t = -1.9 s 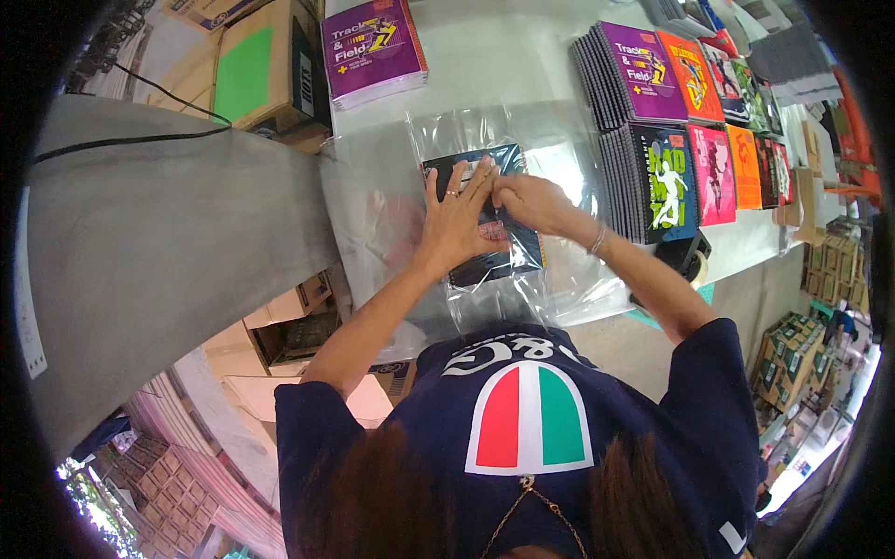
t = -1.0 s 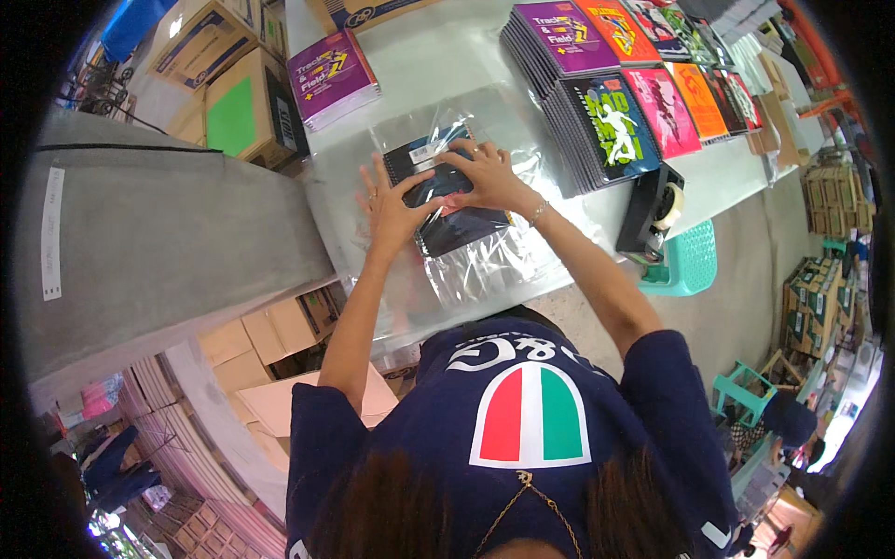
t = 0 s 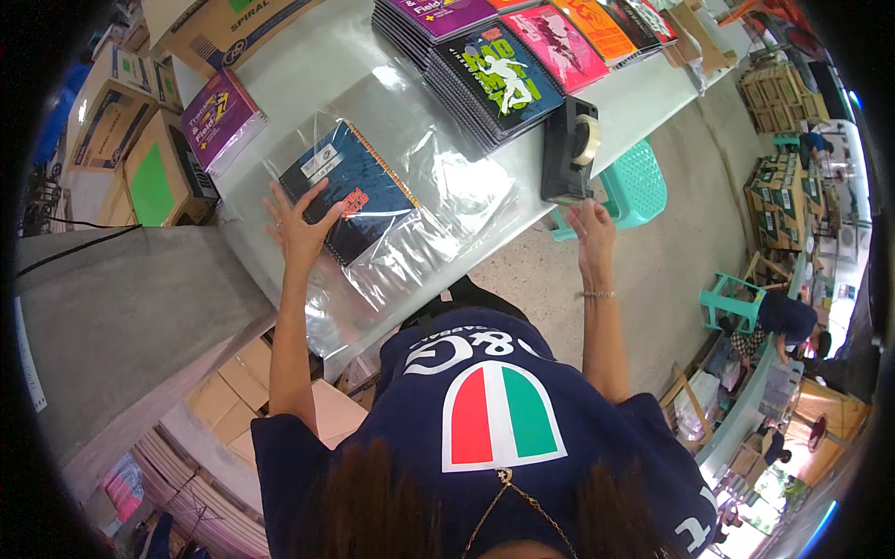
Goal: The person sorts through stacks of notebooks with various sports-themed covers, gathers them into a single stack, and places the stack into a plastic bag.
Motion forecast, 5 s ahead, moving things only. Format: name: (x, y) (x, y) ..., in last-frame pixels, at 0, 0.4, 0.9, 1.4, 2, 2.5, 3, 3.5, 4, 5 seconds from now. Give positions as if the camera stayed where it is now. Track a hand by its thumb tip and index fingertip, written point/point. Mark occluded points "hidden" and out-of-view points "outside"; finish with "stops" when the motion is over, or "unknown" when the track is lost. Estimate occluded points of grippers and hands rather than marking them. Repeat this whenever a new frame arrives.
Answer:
stack of spiral notebooks in clear plastic wrap: (347, 193) (350, 193) (350, 192) (351, 190) (349, 190) (348, 203) (327, 232) (328, 229) (313, 242) (342, 211)
left hand: (342, 208)/(321, 183) (347, 209)/(324, 184) (349, 209)/(327, 181) (350, 215)/(321, 197) (308, 203)/(293, 201) (342, 255)/(292, 229) (321, 269)/(270, 228) (337, 270)/(308, 247) (341, 283)/(250, 255) (350, 238)/(330, 224)
right hand: (587, 200)/(581, 202) (538, 209)/(537, 212) (344, 194)/(350, 188) (349, 190)/(362, 169) (361, 152)/(364, 136) (394, 211)/(377, 142) (392, 205)/(375, 195) (399, 181)/(392, 168) (379, 96)/(370, 83) (390, 206)/(366, 192)

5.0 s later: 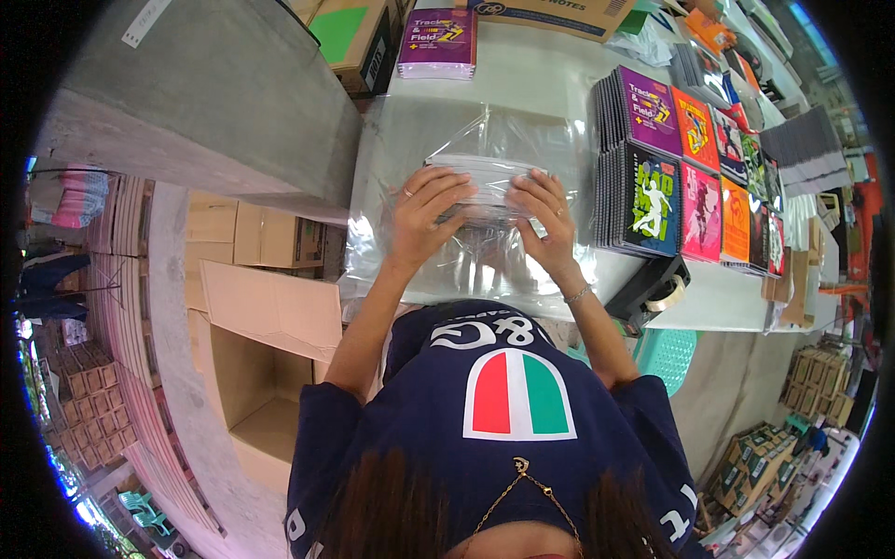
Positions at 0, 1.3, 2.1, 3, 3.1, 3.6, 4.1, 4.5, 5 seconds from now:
left hand: (470, 212)/(471, 189) (482, 171)/(455, 121) (479, 171)/(481, 160) (481, 169)/(488, 159) (481, 168)/(488, 160) (480, 170)/(492, 159) (477, 210)/(498, 165) (475, 206)/(498, 176) (477, 205)/(499, 183)
right hand: (514, 218)/(513, 193) (501, 176)/(499, 138) (501, 168)/(491, 162) (516, 162)/(532, 135) (523, 188)/(538, 156) (499, 215)/(496, 176) (500, 218)/(504, 184) (503, 211)/(516, 159) (517, 208)/(505, 192)

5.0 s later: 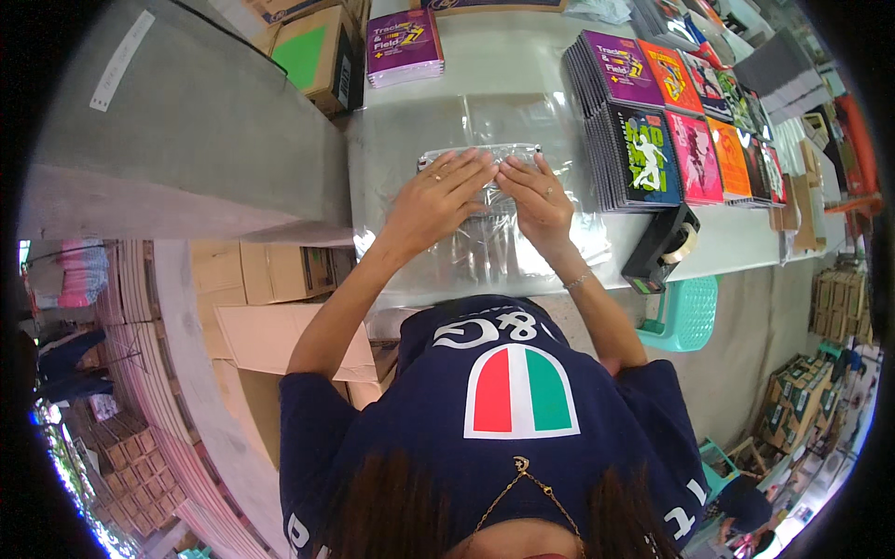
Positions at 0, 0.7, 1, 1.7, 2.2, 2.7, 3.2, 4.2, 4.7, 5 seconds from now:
left hand: (475, 194)/(492, 168) (471, 191)/(487, 171) (464, 189)/(485, 169) (470, 192)/(487, 171) (465, 199)/(496, 180) (471, 202)/(495, 177) (508, 200)/(516, 148) (470, 205)/(445, 162) (440, 228)/(415, 156) (441, 205)/(432, 186)
right hand: (516, 189)/(500, 175) (663, 270)/(658, 276) (656, 296)/(645, 298) (505, 207)/(507, 222) (489, 205)/(492, 221) (487, 189)/(490, 202) (488, 233)/(488, 246) (524, 204)/(525, 157) (572, 170)/(571, 110) (521, 140)/(523, 137)

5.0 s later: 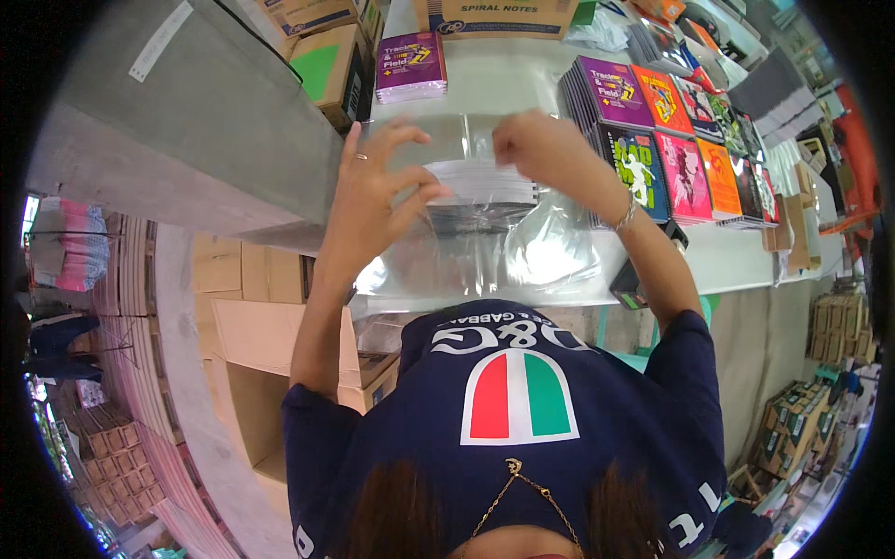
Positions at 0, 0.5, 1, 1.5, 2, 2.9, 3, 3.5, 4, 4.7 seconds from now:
left hand: (437, 205)/(429, 188) (463, 210)/(452, 158) (449, 201)/(431, 168) (438, 201)/(425, 159) (456, 221)/(422, 187) (464, 214)/(469, 191) (466, 213)/(471, 192) (478, 196)/(467, 187) (478, 188)/(463, 179) (470, 170)/(472, 164)
right hand: (514, 153)/(516, 150) (528, 191)/(526, 162) (532, 177)/(530, 158) (559, 176)/(556, 154) (510, 241)/(527, 188) (500, 228)/(502, 195) (502, 220)/(501, 194) (505, 204)/(505, 190) (491, 190)/(506, 129) (497, 170)/(485, 165)

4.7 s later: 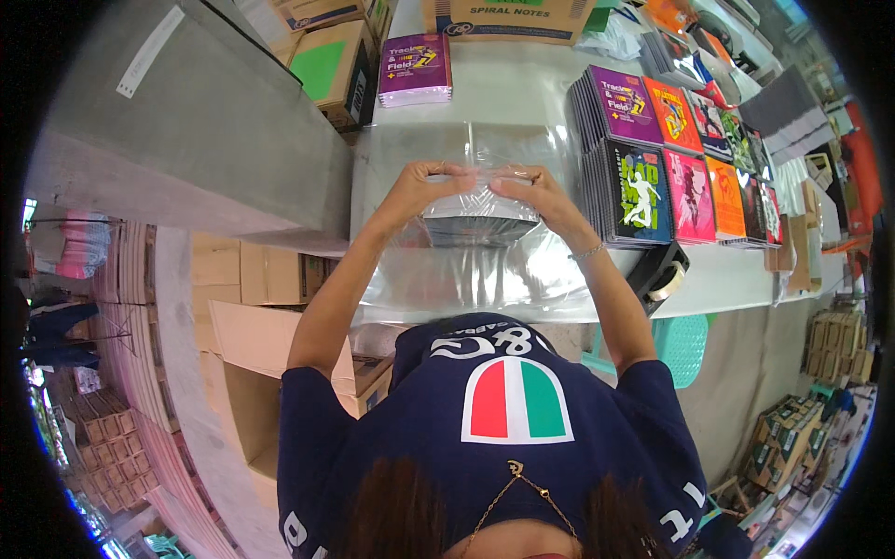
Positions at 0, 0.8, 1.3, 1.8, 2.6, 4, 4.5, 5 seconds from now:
left hand: (469, 184)/(471, 178) (481, 171)/(494, 151) (472, 190)/(483, 159) (464, 186)/(477, 169) (457, 226)/(479, 184) (467, 220)/(504, 198) stops
right hand: (497, 187)/(485, 180) (487, 186)/(481, 181) (488, 187)/(479, 181) (493, 199)/(480, 178) (503, 224)/(483, 192) (654, 315)/(644, 314) (632, 334)/(624, 333) (563, 286)/(558, 289)

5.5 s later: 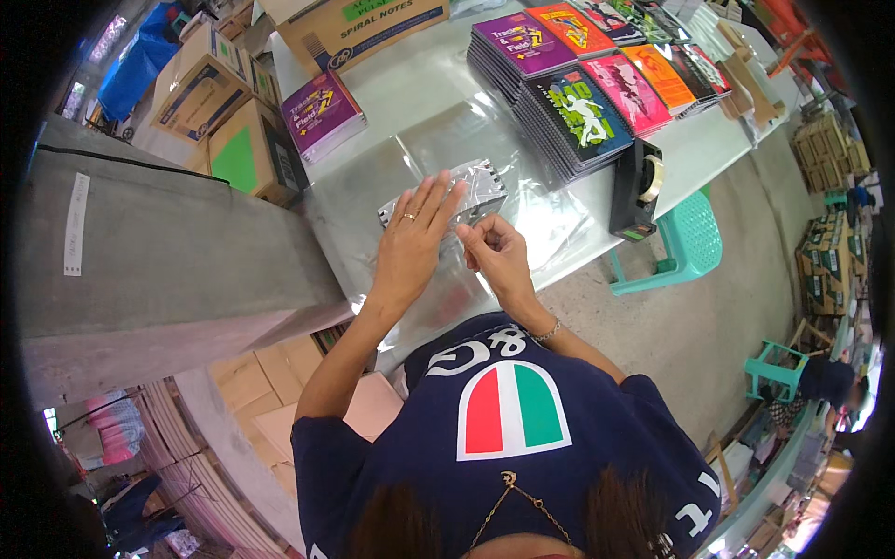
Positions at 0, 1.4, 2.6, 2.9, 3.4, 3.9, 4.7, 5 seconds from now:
stack of spiral notebooks in clear plastic wrap: (443, 203) (445, 200) (454, 204) (451, 212) (464, 243) (314, 101) (309, 117) (314, 113)
large Spiral Notes cardboard box: (366, 24) (366, 24) (366, 24) (366, 24) (366, 24) (366, 24) outside outside
left hand: (437, 224)/(460, 185) (436, 229)/(455, 183) (402, 197)/(416, 182) (357, 237)/(382, 226) (398, 251)/(412, 258) (289, 112)/(269, 111) (272, 149)/(273, 145) (289, 191)/(285, 194)
right hand: (462, 227)/(473, 241) (457, 223)/(467, 229) (469, 230)/(508, 162) (531, 163)/(505, 175) (496, 198)/(490, 203) (343, 77)/(343, 67) (358, 8)/outside outside

